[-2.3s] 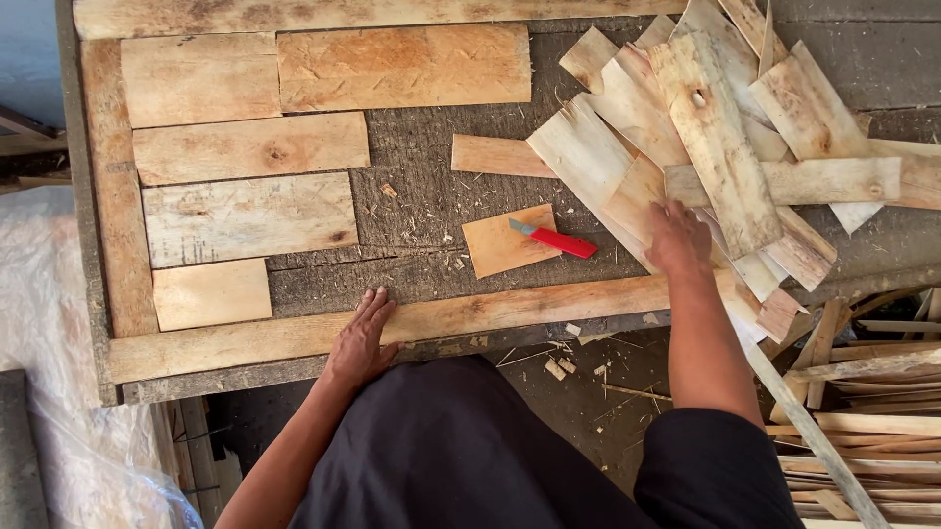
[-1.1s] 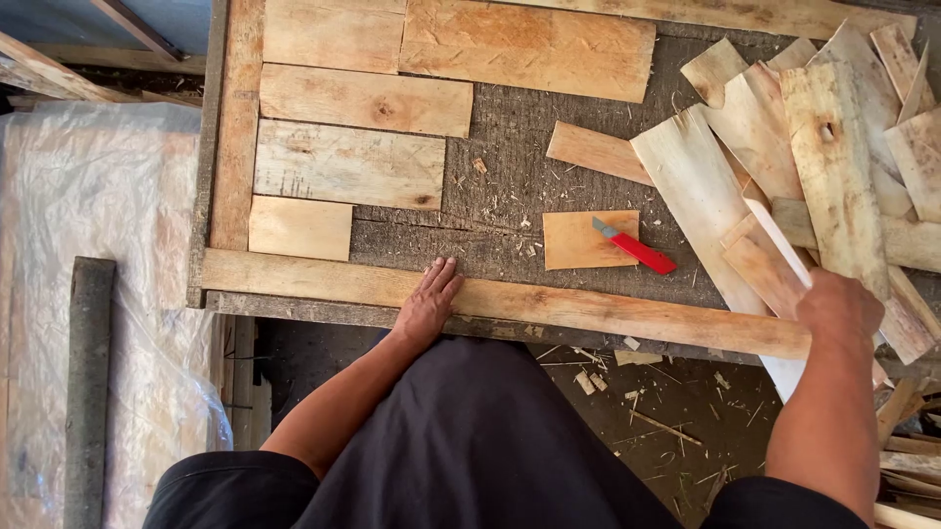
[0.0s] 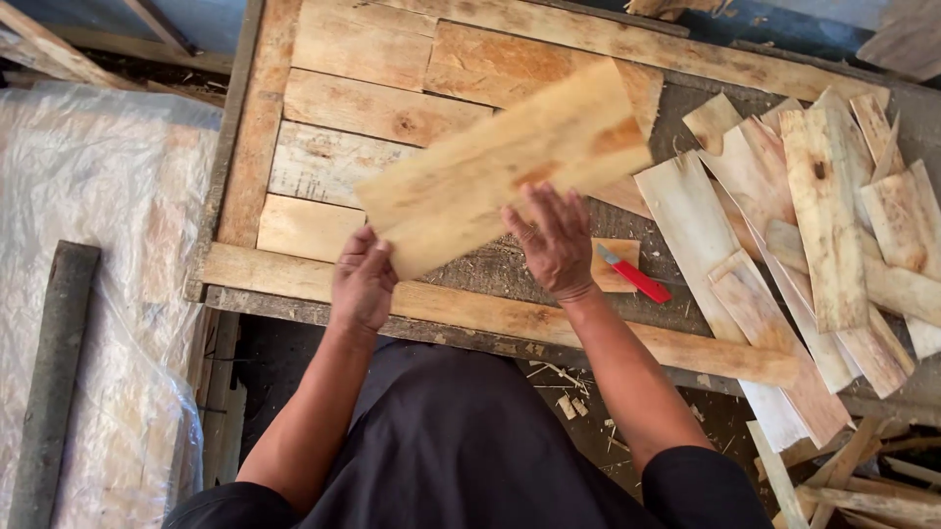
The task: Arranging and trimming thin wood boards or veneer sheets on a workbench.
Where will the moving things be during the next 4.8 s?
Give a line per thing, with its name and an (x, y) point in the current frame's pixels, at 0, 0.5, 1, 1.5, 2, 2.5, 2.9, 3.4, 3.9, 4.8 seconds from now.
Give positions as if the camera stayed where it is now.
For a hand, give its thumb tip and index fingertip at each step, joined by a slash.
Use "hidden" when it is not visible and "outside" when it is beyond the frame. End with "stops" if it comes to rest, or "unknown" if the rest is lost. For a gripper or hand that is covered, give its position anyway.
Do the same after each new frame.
wide pale veneer sheet with brown stains: (503, 168) (355, 151) (362, 168) (360, 169) (379, 175) (390, 177) (388, 188) (402, 204) (430, 222) (535, 236)
red utility knife: (634, 275) (634, 275) (634, 275) (634, 275) (634, 275) (632, 257) (638, 255) (653, 204) (611, 205) (648, 269)
small orange veneer offcut: (610, 266) (610, 266) (610, 266) (610, 266) (610, 266) (610, 266) (601, 271) (797, 198) stops
narrow pinkish veneer strip: (623, 195) (623, 195) (623, 195) (623, 195) (623, 195) (623, 195) (623, 195) (623, 195) (593, 191) (694, 206)
left hand: (384, 242)/(378, 227) (270, 244)/(257, 231) (269, 240)/(259, 224) (268, 241)/(259, 224) (286, 237)/(279, 221) (296, 232)/(289, 217) (293, 233)/(288, 218) (301, 233)/(296, 218) (330, 228)/(328, 214) (438, 221)/(437, 207)
right hand: (521, 217)/(509, 201) (498, 199)/(474, 179) (500, 203)/(496, 202) (507, 217)/(497, 206) (650, 238)/(670, 221) (624, 271)/(637, 248) (627, 274)/(639, 261) (640, 213)/(655, 200) (624, 218)/(625, 179) (627, 268)/(636, 261)

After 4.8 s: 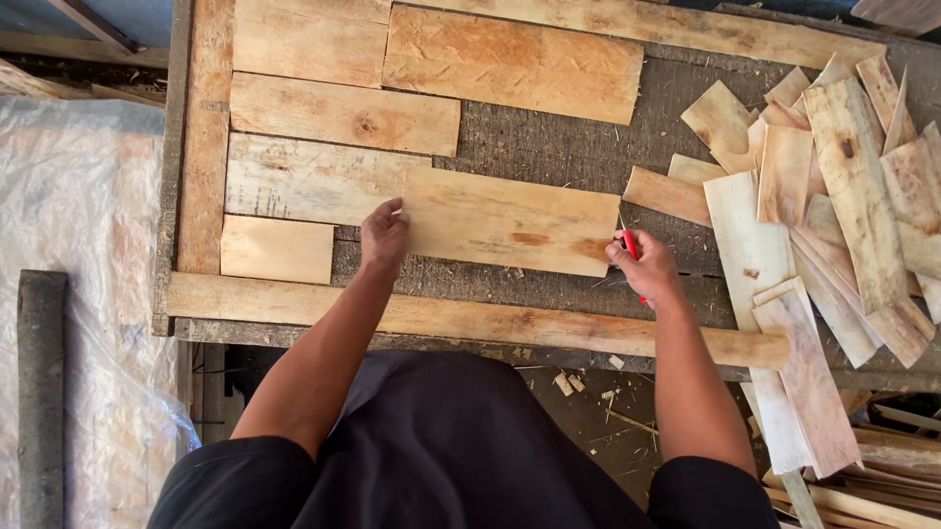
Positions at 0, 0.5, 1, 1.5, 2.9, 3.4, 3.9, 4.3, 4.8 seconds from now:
wide pale veneer sheet with brown stains: (510, 222) (542, 204) (543, 201) (542, 201) (441, 202) stops
red utility knife: (631, 247) (653, 226) (653, 218) (652, 218) (574, 226) (563, 239) (553, 237) stops
left hand: (406, 215)/(404, 199) (435, 196)/(435, 192) (441, 196)/(436, 191) (440, 195)/(435, 190) (339, 202)/(324, 195) (507, 244)/(527, 221) stops
right hand: (608, 249)/(617, 240) (629, 229)/(642, 220) (634, 226)/(643, 213) (633, 224)/(642, 214) (566, 234)/(575, 206) (553, 258)/(576, 225) (554, 252)/(562, 222) (549, 256)/(558, 224) (547, 272)/(554, 233)

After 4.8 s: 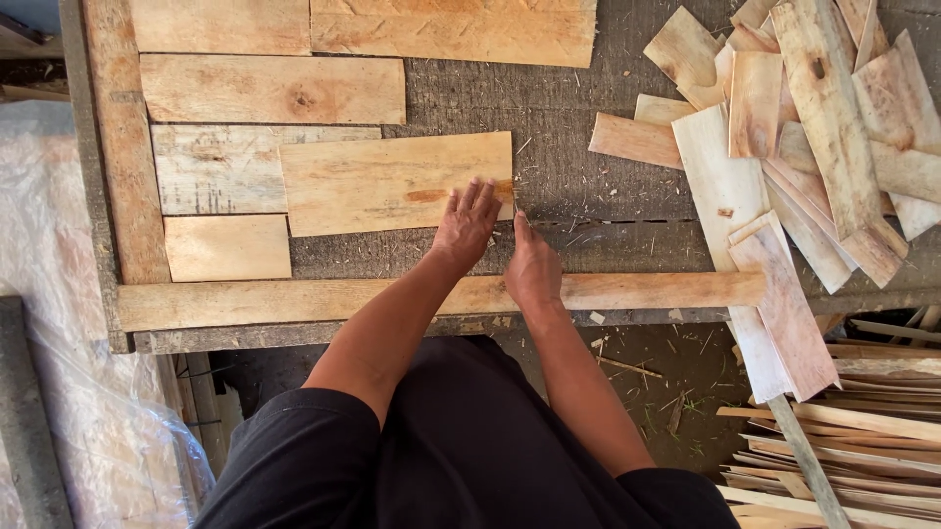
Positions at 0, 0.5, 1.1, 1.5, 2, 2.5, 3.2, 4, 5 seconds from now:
red utility knife: (518, 219) (532, 213) (513, 168) (515, 168) (515, 162) (517, 183) (519, 205) (524, 183) (508, 165)
left hand: (470, 225)/(500, 193) (479, 217)/(496, 194) (471, 205)/(497, 168) (474, 212)/(500, 167) (477, 200)/(497, 164) (477, 201)/(496, 165) (475, 203)/(497, 166) stops
right hand: (521, 252)/(523, 209) (533, 240)/(538, 205) (516, 187)/(521, 149) (516, 188)/(524, 154) (521, 182)/(523, 146) (520, 206)/(523, 166) (519, 231)/(523, 190) (525, 209)/(533, 170) (511, 183)/(519, 149)

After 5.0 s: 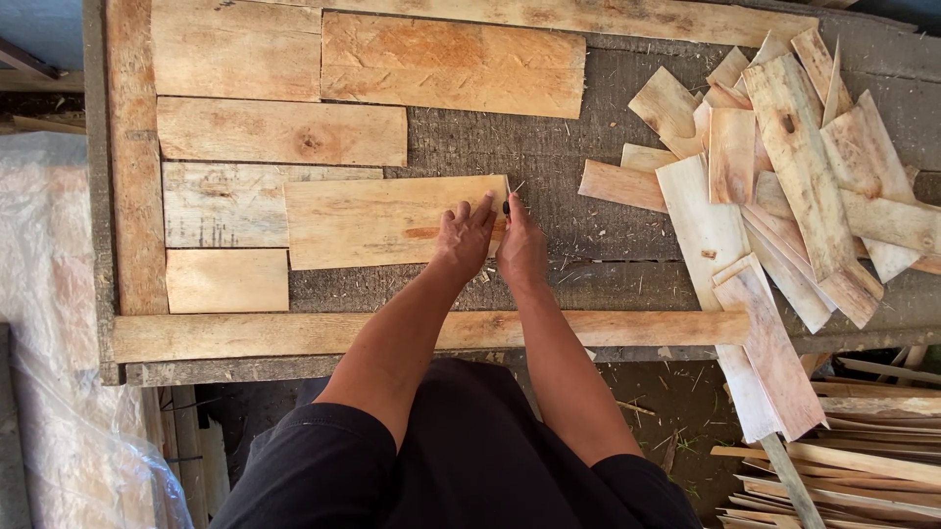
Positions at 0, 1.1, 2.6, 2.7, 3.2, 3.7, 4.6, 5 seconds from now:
red utility knife: (507, 207) (518, 267) (508, 208) (508, 207) (509, 202) (510, 236) (509, 213) (505, 208)
right hand: (510, 224)/(518, 192) (525, 285)/(517, 251) (512, 227)/(517, 193) (512, 228)/(517, 193) (515, 221)/(515, 182) (515, 255)/(514, 221) (509, 229)/(516, 195) (510, 225)/(516, 190)

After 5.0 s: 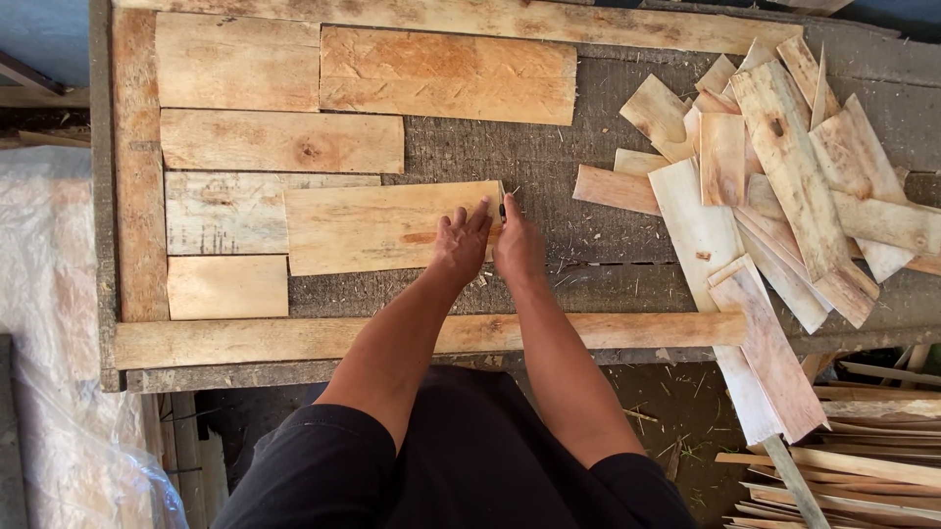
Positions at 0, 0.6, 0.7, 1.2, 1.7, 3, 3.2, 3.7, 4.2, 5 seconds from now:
wide pale veneer sheet with brown stains: (394, 228) (394, 229) (393, 226) (404, 228) (410, 231) (387, 221) (381, 203) (395, 117) (332, 109) (244, 131)
red utility knife: (503, 210) (534, 260) (528, 248) (539, 226) (560, 241) (526, 227) stops
long orange veneer sheet: (447, 75) (447, 75) (447, 75) (447, 75) (447, 75) (447, 75) (447, 75) (447, 75) (451, 63) (472, 91)
left hand: (469, 252)/(488, 212) (466, 256)/(485, 215) (466, 258)/(483, 212) (475, 284)/(479, 236) (306, 273)/(296, 260) (276, 261)/(271, 247) (265, 241)/(261, 227) (283, 150)/(277, 132) (218, 144)/(209, 128) (137, 200)/(125, 184)
right hand: (508, 226)/(513, 192) (527, 276)/(531, 244) (527, 263)/(537, 234) (527, 244)/(533, 212) (536, 263)/(536, 233) (496, 237)/(503, 224) (493, 218)/(499, 206) (521, 132)/(522, 122) (542, 95)/(583, 70) (581, 77)/(581, 80)

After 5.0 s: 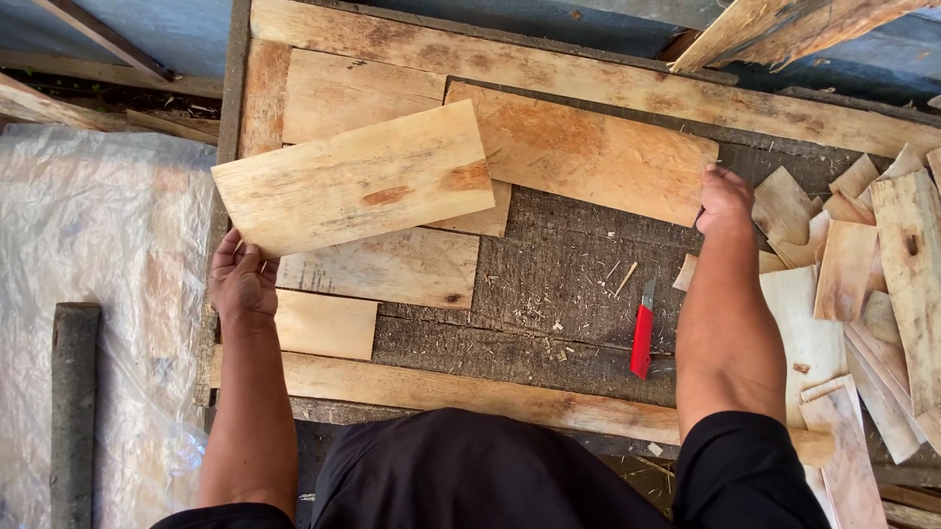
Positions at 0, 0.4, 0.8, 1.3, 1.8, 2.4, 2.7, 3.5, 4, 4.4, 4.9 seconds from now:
wide pale veneer sheet with brown stains: (354, 179) (401, 173) (525, 188) (561, 160) (553, 144) stops
long orange veneer sheet: (582, 154) (645, 230) (656, 330) stops
left hand: (250, 243)/(241, 226) (283, 220)/(272, 203) (400, 191)/(399, 175) (443, 157)/(446, 142) (438, 147)/(440, 141) (450, 168)/(442, 139) (445, 174)/(440, 136) (443, 170)/(439, 138) (435, 166)/(442, 144) (427, 157)/(442, 150) (426, 160)/(442, 149)
right hand: (705, 162)/(702, 163) (783, 254)/(787, 249) (804, 318)/(818, 314) (668, 195)/(671, 185) (661, 165)/(664, 158) (654, 169)/(659, 161) (652, 172)/(657, 164) (653, 164)/(657, 164) stops

